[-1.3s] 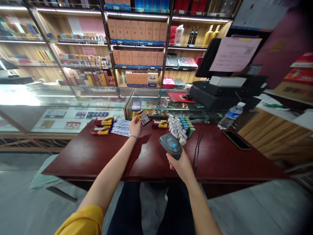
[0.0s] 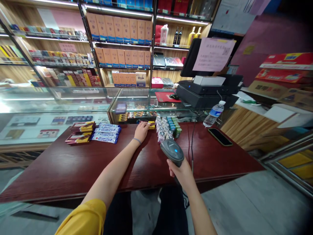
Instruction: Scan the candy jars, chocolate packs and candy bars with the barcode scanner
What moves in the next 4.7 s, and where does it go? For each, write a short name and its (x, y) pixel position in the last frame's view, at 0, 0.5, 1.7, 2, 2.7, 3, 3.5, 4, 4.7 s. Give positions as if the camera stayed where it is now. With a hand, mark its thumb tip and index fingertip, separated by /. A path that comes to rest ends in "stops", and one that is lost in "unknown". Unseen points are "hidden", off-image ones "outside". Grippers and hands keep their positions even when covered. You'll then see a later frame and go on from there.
gray handheld barcode scanner: (173, 151) (161, 155) (137, 131) (133, 126) (138, 131) (140, 130) (151, 121) (160, 118) (160, 118)
maroon and yellow chocolate pack: (78, 138) (78, 138) (77, 138) (74, 137) (110, 120) (111, 119) (126, 120) (148, 124) (148, 123)
left hand: (148, 128)/(152, 124) (118, 132)/(120, 130) (86, 142)/(91, 138) (75, 139)/(75, 135) (107, 124)/(104, 126) (107, 124)/(105, 125) (124, 121)/(123, 119) (151, 127)/(153, 126) (149, 127)/(149, 124)
right hand: (167, 159)/(171, 156) (154, 165)/(158, 160) (133, 140)/(138, 141) (130, 137)/(137, 140) (136, 139)/(137, 132) (137, 139)/(139, 135) (147, 129)/(150, 127) (156, 125)/(159, 125) (155, 125)/(157, 125)

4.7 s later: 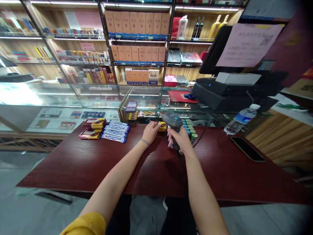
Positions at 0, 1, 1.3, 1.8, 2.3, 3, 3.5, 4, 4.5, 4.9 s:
gray handheld barcode scanner: (173, 121) (151, 131) (148, 133) (149, 132) (150, 131) (148, 134) (153, 130) (167, 122) (188, 120) (193, 121)
maroon and yellow chocolate pack: (89, 135) (89, 135) (89, 135) (90, 134) (100, 122) (127, 121) (130, 121) (140, 124) (159, 124) (161, 124)
left hand: (159, 129)/(160, 126) (97, 139)/(95, 132) (98, 139)/(97, 133) (84, 134)/(84, 131) (96, 125)/(95, 126) (125, 124)/(123, 122) (129, 123)/(126, 121) (139, 127)/(139, 124) (159, 126)/(163, 123) (162, 127)/(167, 125)
right hand: (166, 128)/(169, 128) (146, 139)/(152, 144) (144, 142)/(150, 144) (145, 141)/(151, 142) (147, 140)/(151, 140) (145, 144)/(148, 141) (150, 139)/(152, 135) (161, 131)/(165, 131) (180, 128)/(184, 131) (186, 128)/(190, 131)

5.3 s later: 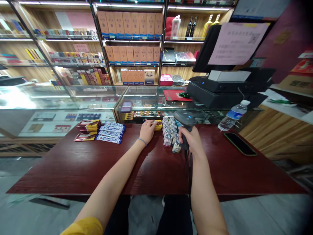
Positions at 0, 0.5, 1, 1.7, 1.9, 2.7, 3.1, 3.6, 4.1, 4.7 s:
gray handheld barcode scanner: (185, 119) (165, 124) (148, 143) (143, 153) (142, 155) (149, 155) (154, 163) (151, 164) (175, 164) (194, 171)
maroon and yellow chocolate pack: (85, 137) (85, 137) (85, 137) (83, 136) (77, 134) (108, 128) (131, 128) (132, 128) (138, 123) (154, 135)
left hand: (155, 127)/(158, 122) (104, 133)/(106, 128) (93, 140)/(91, 132) (83, 137)/(83, 133) (70, 138)/(72, 133) (92, 134)/(94, 132) (122, 134)/(120, 133) (123, 137)/(119, 133) (134, 126)/(134, 120) (158, 140)/(160, 139)
right hand: (177, 127)/(182, 129) (157, 133)/(162, 137) (139, 154)/(144, 160) (132, 166)/(140, 168) (131, 168)/(140, 171) (139, 168)/(148, 166) (145, 176)/(153, 168) (144, 178)/(150, 165) (166, 176)/(171, 167) (184, 181)/(187, 181)

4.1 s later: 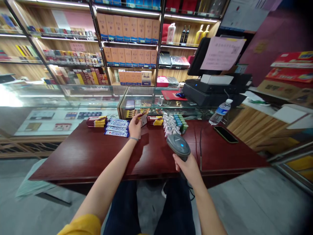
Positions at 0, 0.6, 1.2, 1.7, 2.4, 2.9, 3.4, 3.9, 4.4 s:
gray handheld barcode scanner: (179, 146) (192, 150) (184, 145) (171, 136) (162, 134) (157, 132) (165, 134) (163, 145) (159, 151)
maroon and yellow chocolate pack: (142, 119) (155, 131) (156, 130) stops
maroon and yellow chocolate pack: (97, 119) (97, 119) (97, 119) (97, 119) (97, 119) (96, 121) (114, 119) (136, 126) (137, 126)
left hand: (141, 120)/(140, 115) (160, 133)/(162, 132) (156, 133)/(161, 129) (110, 134)/(113, 128) (94, 128)/(98, 119) (97, 124)/(100, 122) (113, 122)/(110, 119) (135, 130)/(133, 129) (135, 130)/(133, 129)
right hand: (172, 154)/(174, 150) (185, 157)/(187, 159) (179, 153)/(182, 150) (165, 144)/(170, 141) unknown

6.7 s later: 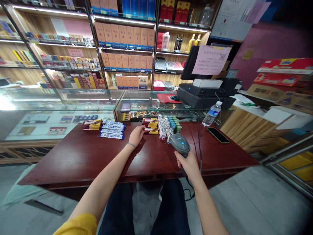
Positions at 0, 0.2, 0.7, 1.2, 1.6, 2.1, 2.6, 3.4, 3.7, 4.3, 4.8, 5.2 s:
gray handheld barcode scanner: (180, 144) (174, 140) (146, 132) (138, 129) (137, 130) (136, 130) (140, 130) (144, 143) (145, 146) (166, 143) (178, 142) (179, 143)
maroon and yellow chocolate pack: (92, 123) (92, 123) (92, 123) (92, 123) (92, 124) (88, 121) (91, 115) (123, 129) (123, 129) (135, 129) (151, 131) (152, 130)
left hand: (144, 132)/(144, 128) (131, 133)/(130, 130) (95, 135)/(96, 131) (90, 133)/(92, 127) (90, 128)/(94, 126) (83, 126)/(86, 122) (93, 120)/(90, 121) (125, 133)/(123, 131) (125, 133)/(122, 131) (135, 131)/(136, 129) (151, 131)/(153, 131) (151, 132)/(154, 131)
right hand: (174, 151)/(178, 148) (168, 148)/(172, 145) (142, 140)/(146, 137) (134, 137)/(138, 134) (134, 137)/(138, 134) (133, 138)/(137, 135) (135, 139)/(140, 133) (142, 153)/(145, 146) (142, 157)/(144, 148) (162, 151)/(165, 147) (174, 151)/(177, 148) (175, 151)/(177, 147)

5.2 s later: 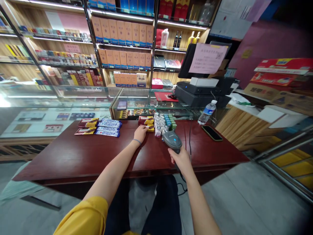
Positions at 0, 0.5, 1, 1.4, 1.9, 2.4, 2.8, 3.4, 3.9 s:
gray handheld barcode scanner: (172, 140) (167, 139) (145, 135) (135, 135) (135, 135) (136, 134) (138, 134) (137, 141) (137, 146)
maroon and yellow chocolate pack: (85, 131) (85, 131) (85, 131) (85, 131) (84, 134) (81, 133) (91, 126) (117, 127) (118, 127)
left hand: (146, 130)/(150, 129) (135, 129)/(138, 124) (91, 133)/(93, 129) (91, 136)/(89, 129) (90, 136)/(91, 134) (84, 136)/(86, 133) (92, 128)/(92, 126) (119, 131)/(117, 129) (119, 131)/(117, 129)
right hand: (168, 148)/(170, 145) (162, 147)/(166, 144) (140, 144)/(144, 139) (130, 143)/(136, 138) (129, 143)/(135, 138) (130, 143)/(135, 138) (133, 142)/(138, 138) unknown

